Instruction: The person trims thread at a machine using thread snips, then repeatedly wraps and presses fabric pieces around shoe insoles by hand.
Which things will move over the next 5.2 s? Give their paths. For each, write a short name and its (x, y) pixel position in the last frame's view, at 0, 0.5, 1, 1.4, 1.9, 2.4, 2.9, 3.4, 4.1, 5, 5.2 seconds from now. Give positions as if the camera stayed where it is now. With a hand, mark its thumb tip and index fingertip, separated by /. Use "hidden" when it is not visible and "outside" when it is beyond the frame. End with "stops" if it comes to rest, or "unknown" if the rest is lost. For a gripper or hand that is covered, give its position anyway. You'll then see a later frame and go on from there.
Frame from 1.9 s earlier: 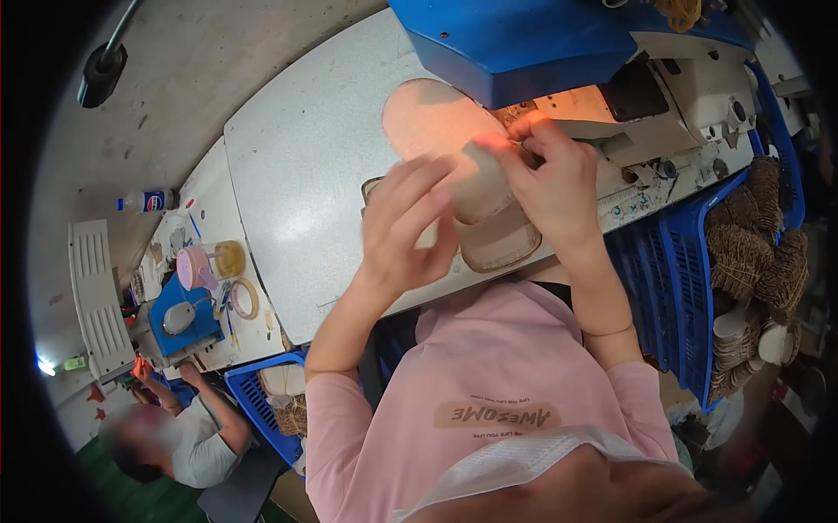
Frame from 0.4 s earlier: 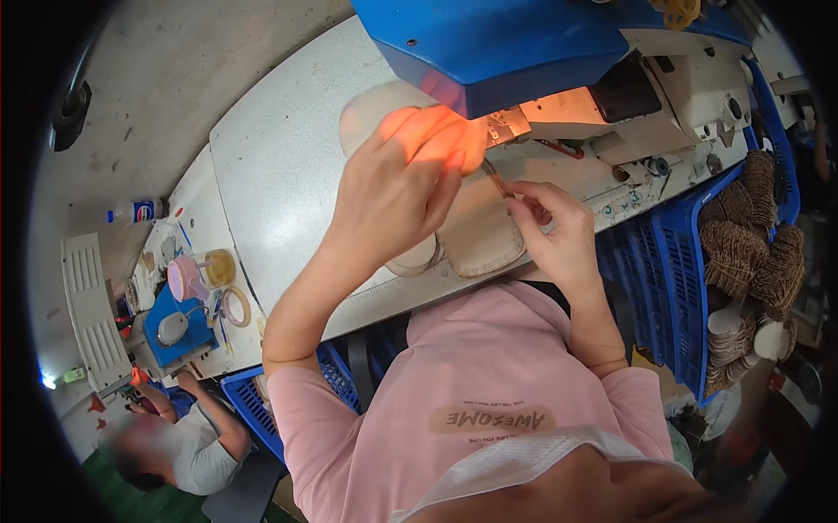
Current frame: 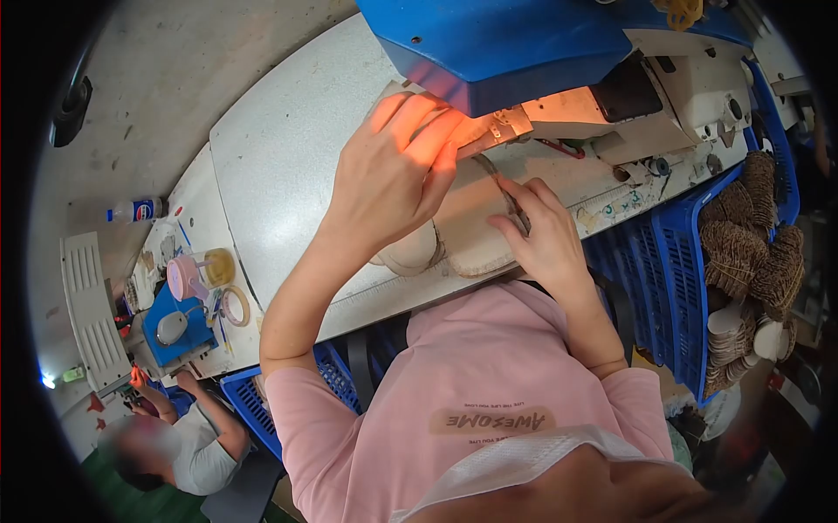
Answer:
beige insole with brown trim: (412, 137) (454, 151) (390, 212) (387, 240) (395, 241) (395, 241) (395, 241) (395, 241) (395, 241) (395, 241) hidden
beige insole with brown trim: (474, 217) (474, 217) (474, 217) (468, 223) (464, 229) (428, 159) (428, 139) (428, 108) (408, 127) (440, 145) (409, 199)
left hand: (445, 147)/(451, 122) (458, 159)/(457, 119) (388, 222)/(393, 185) (413, 223)/(406, 197) (445, 209)/(445, 197) (403, 168)/(415, 146) (462, 174)/(464, 134) (447, 142)/(456, 121) (437, 156)/(456, 125) (435, 157)/(440, 115) (399, 209)/(407, 173)
right hand: (496, 220)/(504, 180) (501, 217)/(507, 185) (498, 219)/(511, 194) (502, 214)/(507, 182) (501, 218)/(507, 189) (490, 156)/(502, 154) (501, 138)/(507, 137) (504, 127)/(507, 123) (501, 210)/(503, 187) stops

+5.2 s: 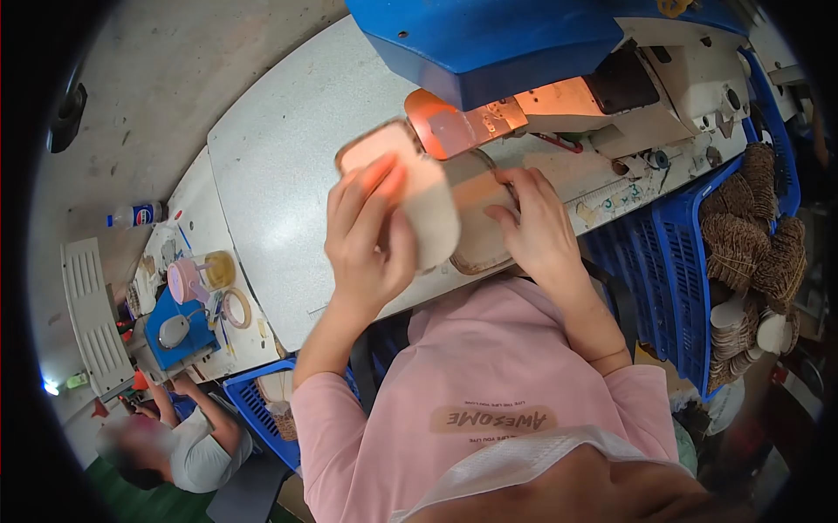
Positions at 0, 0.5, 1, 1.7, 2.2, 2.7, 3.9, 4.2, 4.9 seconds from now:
beige insole with brown trim: (403, 196) (391, 234) (393, 235) (393, 235) (393, 235) (393, 235) (393, 235) (393, 235) hidden
beige insole with brown trim: (478, 213) (461, 216) (428, 152) (423, 109) (423, 110) (412, 103) (443, 149) (446, 137) (396, 228)
left hand: (394, 207)/(402, 170) (406, 242)/(411, 219) (458, 191)/(463, 154) (441, 145)/(447, 112) (443, 143)/(446, 116) (436, 139)/(449, 120) (454, 163)/(454, 127) (439, 144)/(445, 109) (399, 239)/(405, 216)
right hand: (496, 209)/(504, 181) (491, 213)/(500, 207) (480, 155)/(489, 138) (482, 119)/(485, 117) (484, 119)/(486, 111) (516, 144)/(515, 128) (518, 173)/(513, 160) (505, 192)/(505, 174) (494, 205)/(501, 191)

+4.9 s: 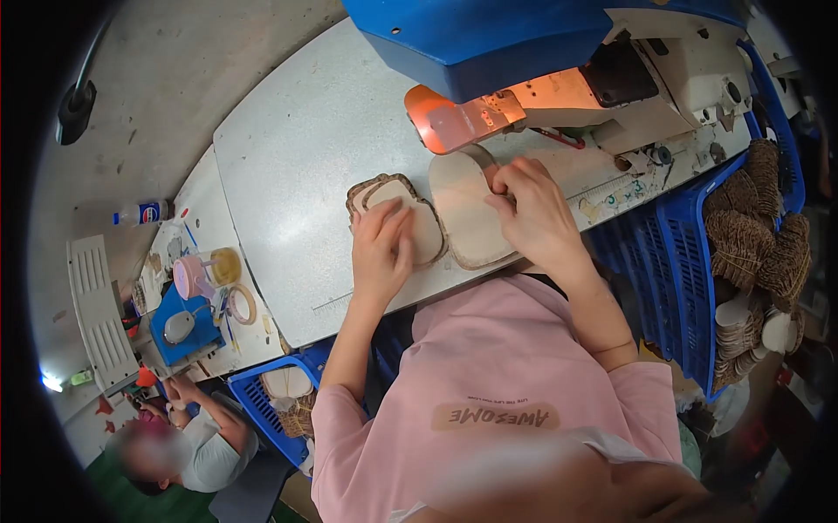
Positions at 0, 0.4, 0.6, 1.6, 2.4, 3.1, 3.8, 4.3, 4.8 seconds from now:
beige insole with brown trim: (469, 207) (452, 195) (429, 155) (413, 97) (411, 115) (448, 143) (397, 219) (400, 227) (400, 227)
beige insole with brown trim: hidden hidden hidden (477, 207) (477, 207) (477, 207) (471, 202) (457, 225) (432, 142)
left hand: (401, 235)/(407, 212) (418, 232)/(441, 219) (431, 182)/(447, 155) (438, 130)/(443, 110) (429, 153)/(456, 121) (451, 156)/(448, 122) (397, 238)/(403, 217) (425, 239)/(444, 224) (458, 176)/(458, 144)
right hand: (495, 200)/(502, 186) (479, 178)/(495, 166) (470, 139)/(489, 122) (488, 118)/(491, 107) (515, 155)/(512, 142) (515, 171)/(512, 161) (498, 205)/(500, 177) (500, 209)/(497, 198) (504, 156)/(506, 133)

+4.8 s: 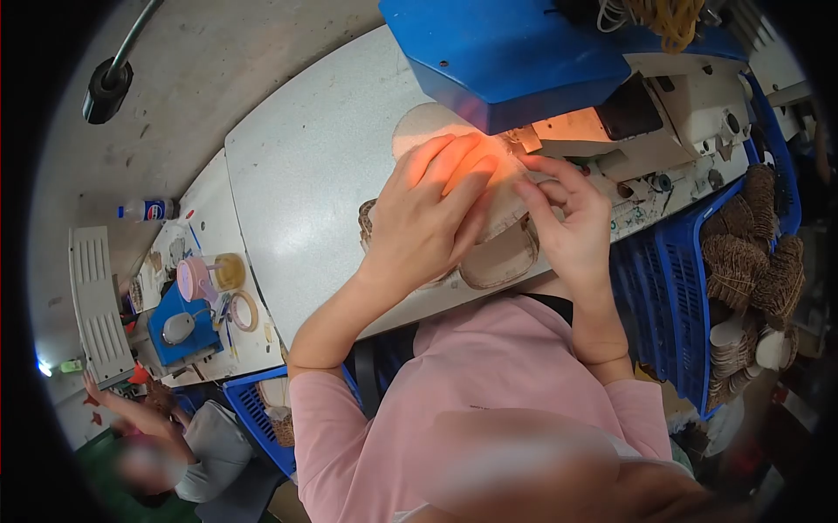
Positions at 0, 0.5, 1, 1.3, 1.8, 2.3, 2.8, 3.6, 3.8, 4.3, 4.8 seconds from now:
beige insole with brown trim: (458, 167) (449, 139) (447, 128) (440, 122) (439, 142) (468, 171) (433, 169) (402, 241) stops
beige insole with brown trim: (498, 251) (498, 251) (498, 251) (498, 251) (498, 251) (498, 251) (498, 251) (470, 240) (463, 175) (451, 166) (443, 136)
left hand: (476, 200)/(480, 169) (463, 165)/(465, 136) (471, 159)/(473, 148) (470, 155)/(470, 141) (457, 179)/(475, 148) (481, 188)/(475, 147) (426, 182)/(433, 145) (412, 252)/(429, 241) (469, 210)/(485, 179) (468, 191)/(484, 158) (459, 156)/(464, 128)
right hand: (520, 183)/(522, 161) (501, 152)/(506, 139) (523, 168)/(528, 151) (540, 188)/(536, 177) (519, 215)/(518, 198) (512, 223)/(513, 196) (511, 226)/(513, 200) (506, 218)/(510, 213) (498, 175)/(507, 159) (514, 167)/(517, 160) (501, 144)/(504, 132)

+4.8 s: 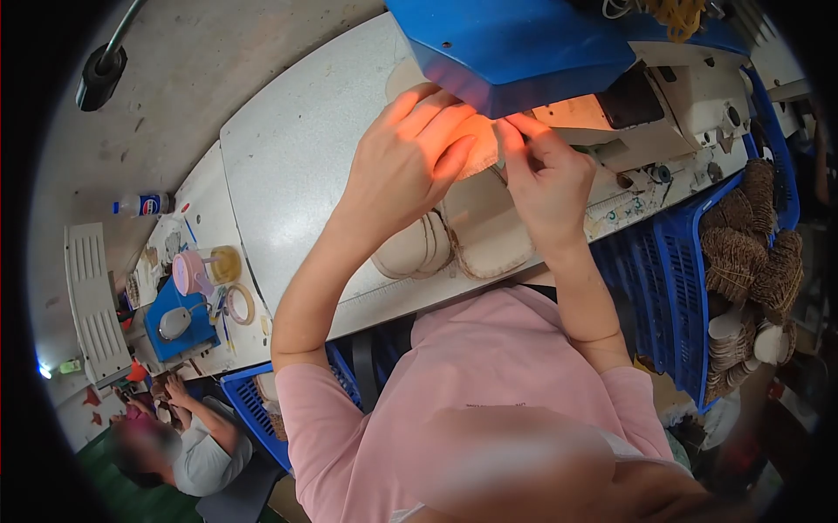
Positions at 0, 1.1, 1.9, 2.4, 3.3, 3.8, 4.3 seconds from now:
beige insole with brown trim: (443, 120) (441, 130) (476, 149) (409, 212) (418, 239) stops
beige insole with brown trim: (487, 222) (487, 222) (487, 222) (487, 222) (482, 231) (463, 151) (449, 125)
left hand: (458, 143)/(463, 114) (460, 159)/(473, 135) (473, 161)/(470, 118) (404, 230)/(407, 192) (453, 217)/(458, 196) (475, 186)/(495, 154) (465, 165)/(475, 134)
right hand: (502, 131)/(505, 118) (524, 192)/(522, 177) (510, 214)/(514, 184) (508, 216)/(508, 186) (512, 220)/(504, 211) (508, 153)/(514, 148) (507, 144)/(512, 141)

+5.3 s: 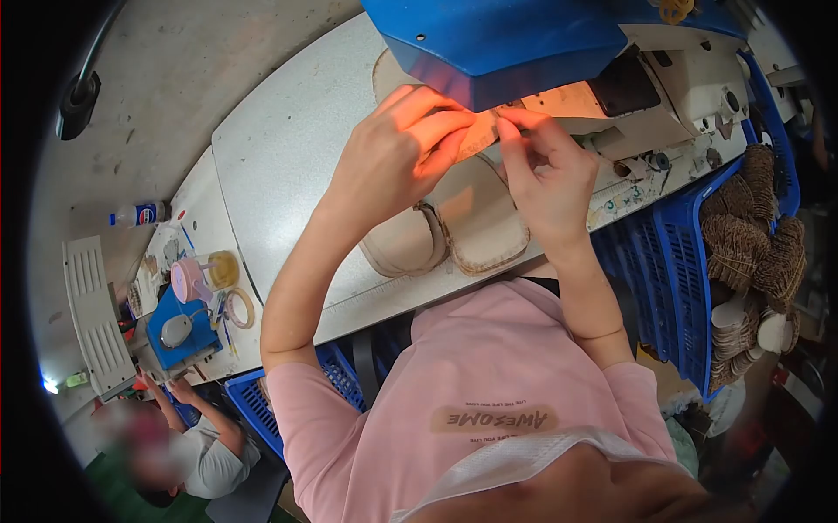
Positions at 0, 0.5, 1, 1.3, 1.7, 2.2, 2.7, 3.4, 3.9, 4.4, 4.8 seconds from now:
beige insole with brown trim: (429, 107) (426, 124) (438, 135) (462, 144) (418, 193) (402, 223) (403, 226) (406, 232) (406, 232) (406, 232) hidden
beige insole with brown trim: (481, 213) (481, 213) (481, 213) (481, 213) (481, 213) (477, 211) (437, 160) (425, 112) (424, 102) (432, 124) (452, 137)
left hand: (453, 134)/(463, 120) (455, 151)/(463, 131) (448, 152)/(452, 125) (453, 148)/(459, 110) (400, 203)/(412, 170) (418, 227)/(425, 205) (446, 190)/(459, 168) (451, 144)/(456, 113) (444, 127)/(452, 115) (446, 151)/(461, 128) (462, 157)/(463, 128)
right hand: (500, 127)/(503, 124) (526, 165)/(526, 159) (503, 210)/(504, 186) (505, 212)/(506, 176) (505, 208)/(510, 181) (499, 211)/(505, 192) (476, 158)/(490, 148) (492, 122)/(495, 119) (516, 156)/(516, 141) (504, 208)/(508, 176) (503, 210)/(504, 178)

